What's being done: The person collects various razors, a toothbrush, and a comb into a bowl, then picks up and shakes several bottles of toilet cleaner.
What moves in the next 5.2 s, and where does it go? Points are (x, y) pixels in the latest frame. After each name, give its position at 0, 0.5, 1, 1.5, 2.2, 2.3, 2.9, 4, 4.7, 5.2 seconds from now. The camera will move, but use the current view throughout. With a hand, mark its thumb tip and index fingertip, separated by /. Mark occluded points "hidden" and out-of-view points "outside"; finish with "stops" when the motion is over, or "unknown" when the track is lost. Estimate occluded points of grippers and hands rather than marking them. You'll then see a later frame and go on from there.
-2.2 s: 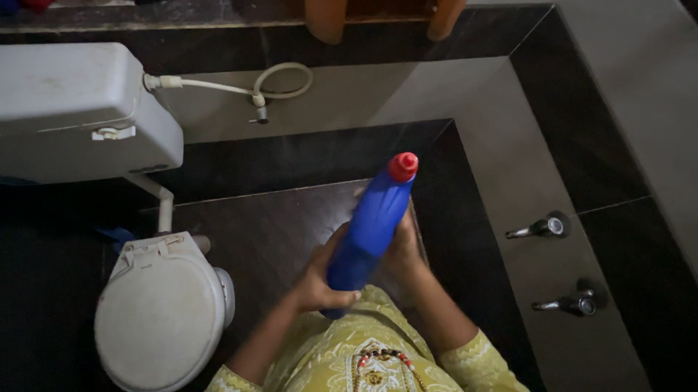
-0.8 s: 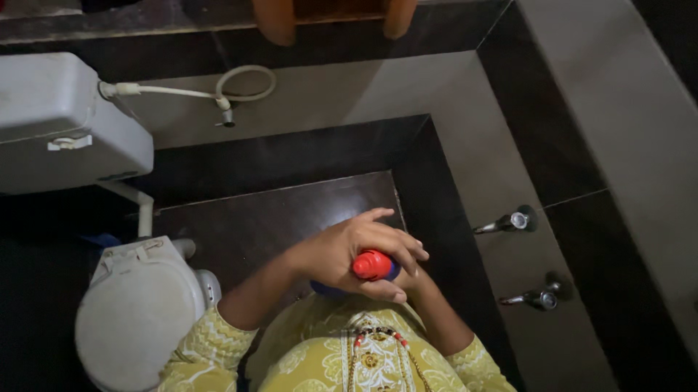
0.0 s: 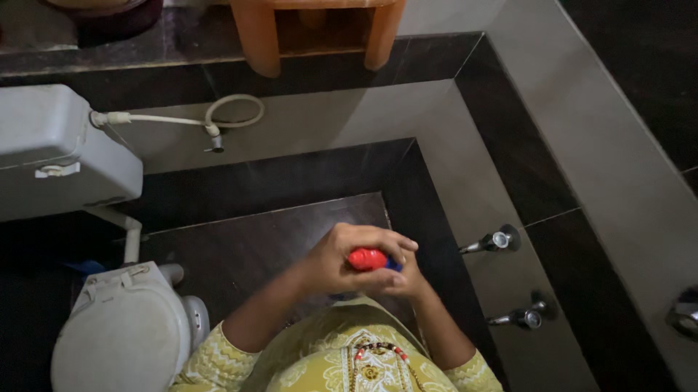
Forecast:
blue toilet cleaner bottle with red cap: (376, 265) (377, 232) (375, 269) (395, 278) (413, 272) (407, 278) (368, 240) (380, 193) (380, 191) (396, 183)
left hand: (395, 280)/(400, 260) (407, 244)/(399, 217) (447, 301)/(421, 283) (475, 345)/(460, 326) (473, 352)/(474, 338) (464, 355)/(469, 344) (397, 265)/(402, 205) (322, 262)/(323, 192) (295, 266)/(321, 250) (358, 283)/(346, 255)
right hand: (372, 287)/(372, 248) (400, 240)/(369, 221) (379, 226)/(352, 229) (375, 244)/(359, 255) (392, 244)/(378, 255) (382, 245)/(368, 258) (397, 269)/(360, 247) (371, 277)/(354, 235) (398, 262)/(354, 226) (408, 249)/(372, 222)

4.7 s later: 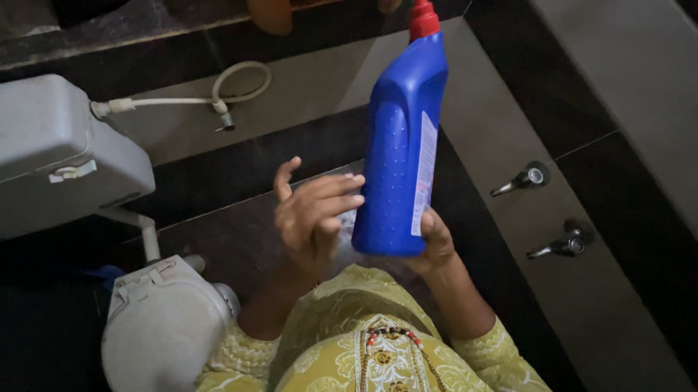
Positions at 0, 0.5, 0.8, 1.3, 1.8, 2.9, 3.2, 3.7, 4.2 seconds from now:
blue toilet cleaner bottle with red cap: (402, 147) (417, 138) (420, 137) (427, 135) (432, 132) (446, 130) stops
left hand: (330, 225)/(354, 207) (393, 239)/(379, 211) (379, 236)/(371, 212) (392, 242)/(392, 233) (396, 251)/(361, 234) (379, 234)/(367, 210) (370, 237)/(359, 211) (345, 225)/(353, 211) (330, 210)/(338, 192)
right hand: (428, 217)/(376, 187) (436, 204)/(394, 182) (432, 205)/(397, 179) (438, 205)/(402, 179) (442, 203)/(406, 178) (439, 207)/(412, 175) (434, 212)/(413, 178) (424, 214)/(408, 182) (421, 217)/(407, 185)

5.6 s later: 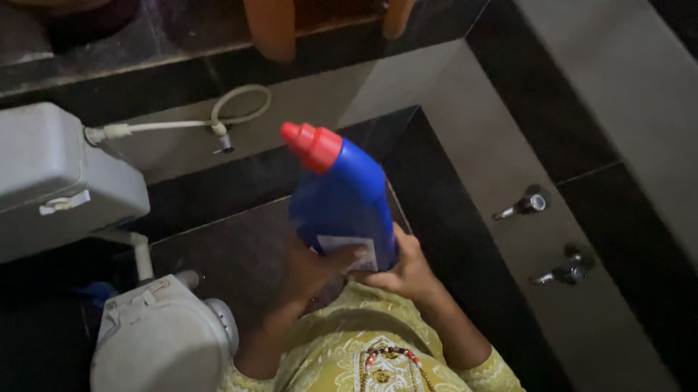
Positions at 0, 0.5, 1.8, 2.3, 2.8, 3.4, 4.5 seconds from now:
blue toilet cleaner bottle with red cap: (342, 207) (357, 214) (375, 192) (395, 166) (385, 184) hidden (368, 185)
left hand: (360, 247)/(334, 206) (342, 203)/(340, 172) (471, 218)/(458, 212) (466, 169)/(444, 167) (459, 246)/(467, 256) (437, 198)/(422, 199) (444, 129)/(406, 97)
right hand: (359, 277)/(366, 222) (363, 252)/(374, 202) (389, 184)/(379, 176) (399, 168)/(397, 153) (394, 209)/(390, 179) (372, 216)/(354, 192) (374, 170)/(346, 164)

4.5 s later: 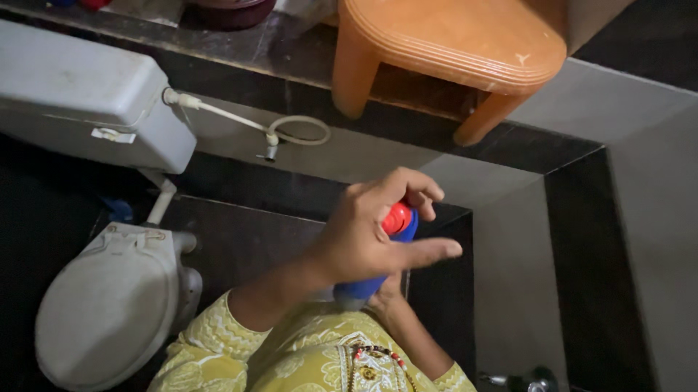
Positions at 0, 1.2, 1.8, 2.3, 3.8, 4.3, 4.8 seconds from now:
blue toilet cleaner bottle with red cap: (373, 256) hidden outside outside outside stops
red Harpic bottle with white cap: (93, 4) (93, 4) (93, 4) hidden outside (112, 9) (140, 88)
left hand: (454, 251)/(433, 207) (628, 199)/(553, 188) (556, 105)/(597, 13) (542, 56)/outside outside unknown
right hand: (389, 238)/(368, 220) (393, 213)/(403, 186) (580, 24)/outside (575, 11)/outside (428, 189)/(437, 175) (409, 208)/(413, 193) (274, 202)/(287, 142)

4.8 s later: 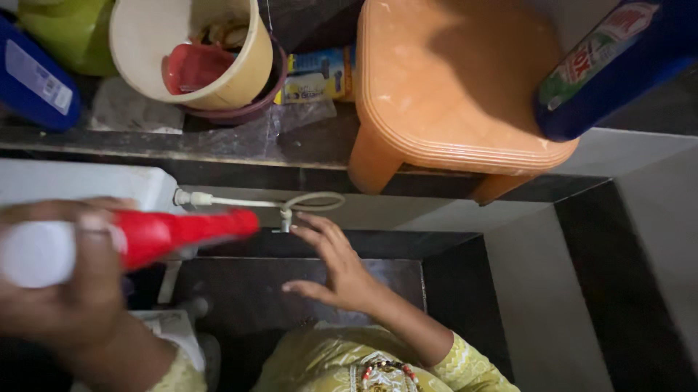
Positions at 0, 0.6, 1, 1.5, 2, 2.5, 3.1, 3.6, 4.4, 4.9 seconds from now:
red Harpic bottle with white cap: (147, 236) (358, 283) (375, 294) (448, 249) (501, 339) (558, 389) (532, 371) (531, 354) outside outside
left hand: (73, 190)/outside (332, 354)/(362, 322) (349, 371)/(387, 357) (465, 276)/(444, 236) (513, 358)/(523, 347) (529, 355)/(540, 320) (517, 341)/(511, 321) (504, 354)/(503, 284) (448, 304)/(456, 271) (441, 284)/(459, 286)
right hand: (289, 289)/(296, 226) (338, 312)/(337, 270) (354, 316)/(354, 290) (412, 267)/(400, 252) (463, 293)/(450, 278) (457, 284)/(443, 269) (444, 293)/(425, 280) (476, 299)/(456, 273) (478, 323)/(494, 271) (503, 345)/(516, 255)

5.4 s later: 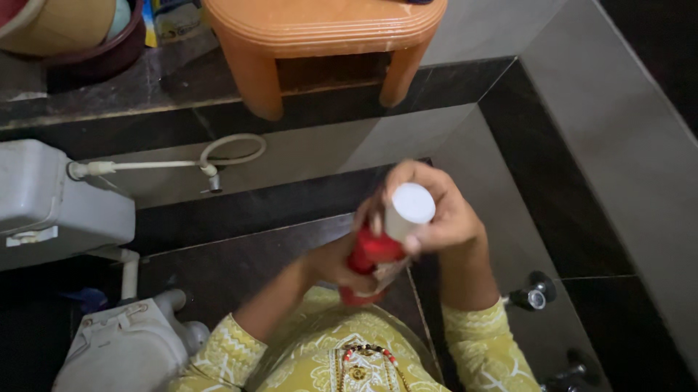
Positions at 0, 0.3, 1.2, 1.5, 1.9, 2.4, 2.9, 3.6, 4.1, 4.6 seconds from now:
red Harpic bottle with white cap: (381, 248) (369, 266) (347, 274) (347, 264) (342, 266) (354, 229) (419, 164) (429, 165) (417, 176) (344, 225)
left hand: (372, 286)/(394, 244) (366, 298)/(394, 259) (340, 302)/(366, 251) (348, 290)/(352, 231) (349, 288)/(348, 242) (356, 235)/(355, 197) (368, 257)/(348, 207) (369, 284)/(375, 232) (343, 266)/(349, 223) (344, 209)/(337, 170)
right hand: (410, 233)/(390, 190) (469, 234)/(428, 254) (401, 286)/(393, 277) (362, 242)/(383, 253) (366, 208)/(376, 229) (349, 267)/(372, 212) (379, 235)/(390, 194) (409, 230)/(402, 201) (399, 240)/(393, 207) (351, 276)/(361, 230)

